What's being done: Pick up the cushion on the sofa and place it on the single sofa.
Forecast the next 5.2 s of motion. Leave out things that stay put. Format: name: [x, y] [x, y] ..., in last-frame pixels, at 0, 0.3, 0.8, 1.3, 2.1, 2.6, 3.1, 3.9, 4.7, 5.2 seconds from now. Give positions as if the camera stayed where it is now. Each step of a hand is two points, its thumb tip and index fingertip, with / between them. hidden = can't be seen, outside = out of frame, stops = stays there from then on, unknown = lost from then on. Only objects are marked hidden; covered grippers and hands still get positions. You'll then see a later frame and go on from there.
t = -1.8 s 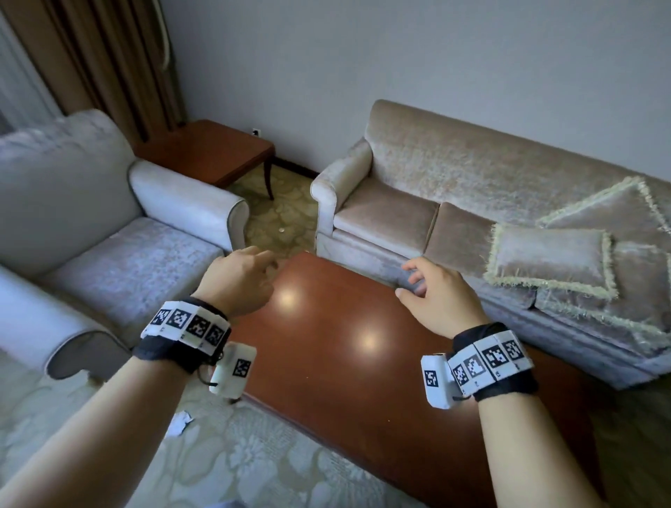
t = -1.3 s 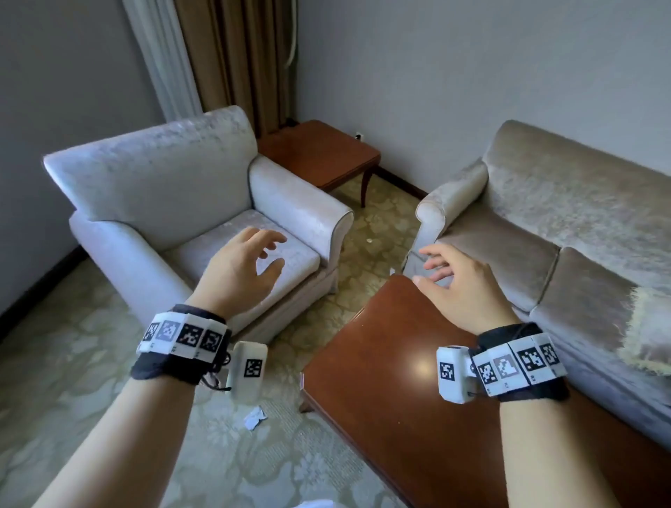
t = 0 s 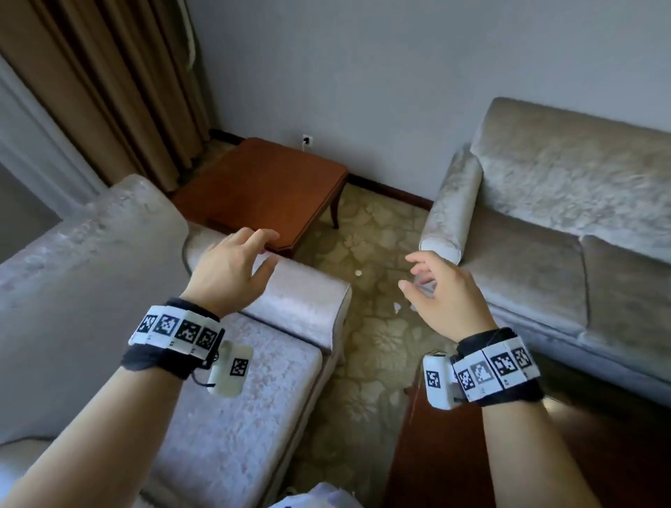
left hand: [274, 260]/[276, 239] [391, 226]/[388, 219] [527, 190]/[527, 184] [625, 172]/[629, 169] outside outside outside outside outside outside
right hand: [402, 284]/[406, 262] [501, 260]/[506, 247] [602, 219]/[611, 214] outside outside outside outside outside outside outside

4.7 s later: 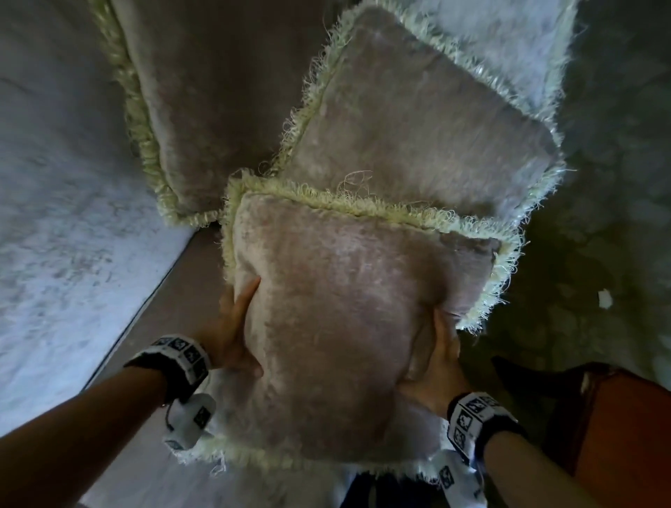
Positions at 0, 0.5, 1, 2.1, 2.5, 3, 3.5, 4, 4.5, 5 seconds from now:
taupe fringed velvet cushion: [346, 325] [350, 347] outside hidden hidden hidden hidden hidden hidden hidden
left hand: [267, 372]/[257, 274] [266, 405]/[249, 287] unknown
right hand: [392, 388]/[437, 306] [435, 383]/[448, 307] [374, 450]/[280, 224] unknown

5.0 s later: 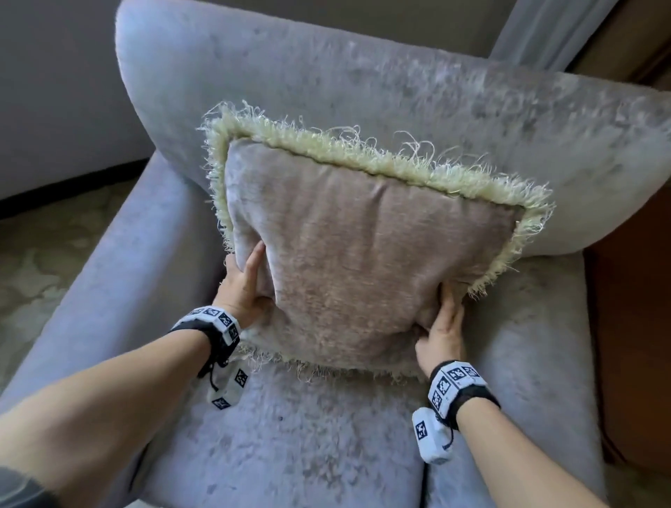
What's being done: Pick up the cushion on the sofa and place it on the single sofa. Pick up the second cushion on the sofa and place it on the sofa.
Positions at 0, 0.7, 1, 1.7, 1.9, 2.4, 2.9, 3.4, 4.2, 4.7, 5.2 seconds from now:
taupe fringed velvet cushion: [354, 251] [344, 246] [335, 251] [367, 241] [381, 185] [356, 199] [356, 206] [364, 216] [364, 216] hidden hidden
left hand: [270, 301]/[260, 235] [270, 340]/[248, 278] [288, 347]/[255, 274] [244, 313]/[258, 254] [212, 252]/[235, 184] [203, 257]/[241, 203] [226, 263]/[227, 200] [222, 269]/[231, 235] unknown
right hand: [421, 334]/[440, 278] [440, 283]/[444, 207] [429, 288]/[422, 211] [503, 316]/[491, 250] [502, 307]/[520, 247] [444, 326]/[454, 276] [452, 317]/[469, 260] [493, 317]/[488, 286] unknown

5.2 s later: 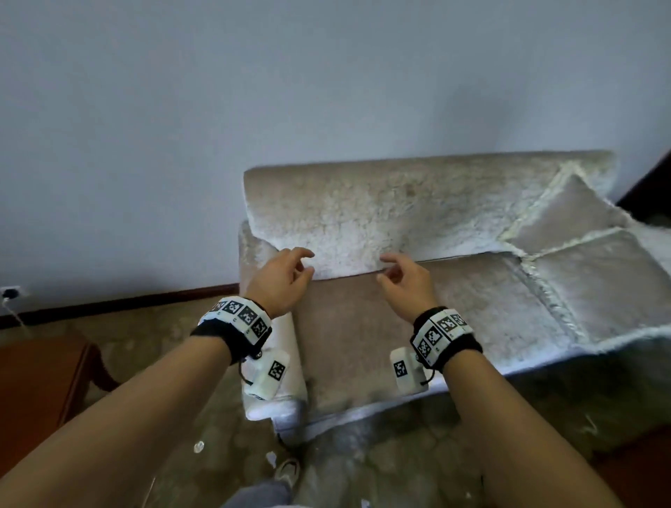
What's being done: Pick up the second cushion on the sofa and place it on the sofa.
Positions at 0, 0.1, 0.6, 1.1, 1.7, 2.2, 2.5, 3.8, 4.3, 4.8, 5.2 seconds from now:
taupe fringed velvet cushion: [608, 287] [608, 287] [608, 287] [608, 287] [608, 287] [608, 287] [612, 285] [617, 248] [544, 215] [432, 209] [381, 213]
left hand: [312, 268]/[313, 257] [349, 250]/[352, 240] [556, 237]/[561, 234] outside outside [621, 263]/[625, 256] [595, 269]/[610, 258] [593, 241]/[602, 211] [532, 229]/[528, 186] [421, 232]/[404, 191] [370, 238]/[350, 198]
right hand: [380, 275]/[380, 261] [410, 261]/[411, 249] [620, 284]/[630, 275] outside outside outside [637, 311]/[663, 309] [655, 272]/outside [588, 233]/[598, 203] [475, 220]/[479, 187] [422, 221]/[422, 189]

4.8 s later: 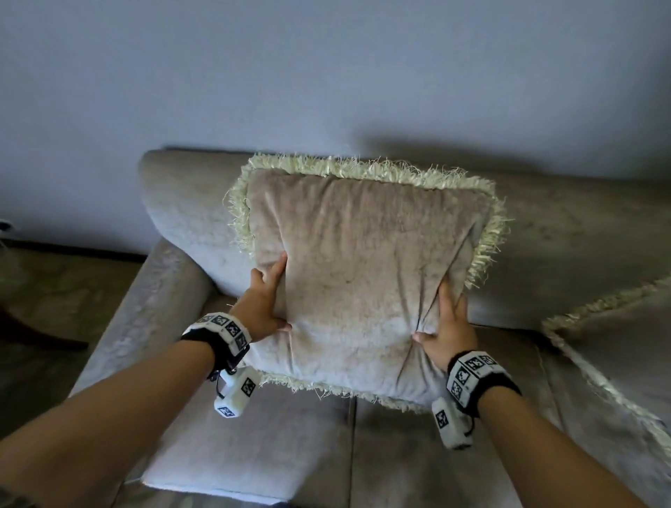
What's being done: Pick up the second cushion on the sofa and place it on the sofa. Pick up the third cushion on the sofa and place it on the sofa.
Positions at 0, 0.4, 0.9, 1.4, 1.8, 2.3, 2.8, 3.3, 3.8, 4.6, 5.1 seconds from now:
taupe fringed velvet cushion: [360, 281] [284, 264] [284, 254] [284, 289] [274, 280] [273, 283] [285, 257] [268, 242] [272, 256] [280, 268] [280, 268]
left hand: [291, 333]/[281, 252] [217, 312]/[196, 242] [214, 292]/[210, 257] [214, 319]/[212, 282] [213, 332]/[201, 296] [233, 337]/[216, 304] [202, 312]/[207, 277] [186, 288]/[193, 252] [187, 299]/[195, 257] [275, 299]/[290, 274] [516, 431]/[531, 393]
right hand: [416, 333]/[447, 273] [330, 300]/[345, 245] [311, 296]/[323, 256] [308, 336]/[322, 298] [299, 287]/[288, 247] [302, 298]/[296, 254] [339, 305]/[333, 266] [325, 299]/[322, 261] [320, 312]/[322, 273] [389, 344]/[412, 314] outside

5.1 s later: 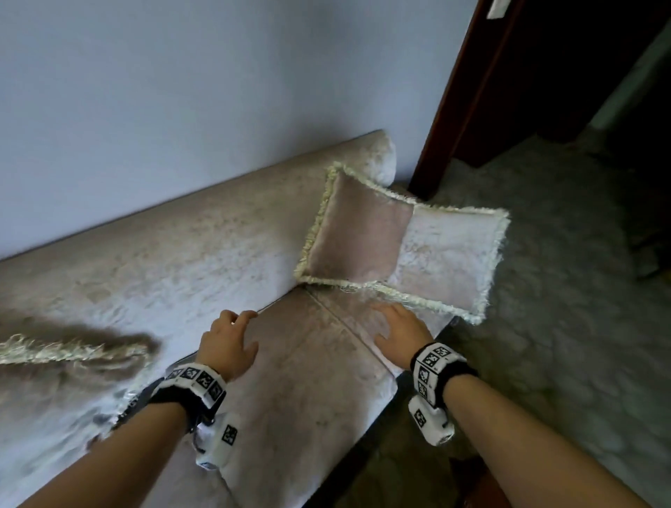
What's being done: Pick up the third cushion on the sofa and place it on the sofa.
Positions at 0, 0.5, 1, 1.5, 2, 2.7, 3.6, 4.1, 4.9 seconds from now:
darker taupe fringed velvet cushion: [356, 230] [356, 230] [356, 230] [356, 230] [353, 227] [332, 232] [217, 282] [236, 299] [218, 295]
left hand: [257, 346]/[254, 318] [357, 273]/[357, 257] [363, 231]/[361, 216] [344, 238]/[340, 215] [345, 246]/[333, 218] [321, 252]/[310, 225] [204, 338]/[166, 319] [211, 351]/[195, 342] [226, 366]/[192, 352]
right hand: [371, 335]/[369, 306] [449, 281]/[447, 264] [447, 241]/[444, 231] [399, 242]/[401, 225] [378, 249]/[389, 227] [360, 246]/[361, 219] [264, 283]/[255, 250] [279, 303]/[279, 276] [269, 272]/[240, 248]

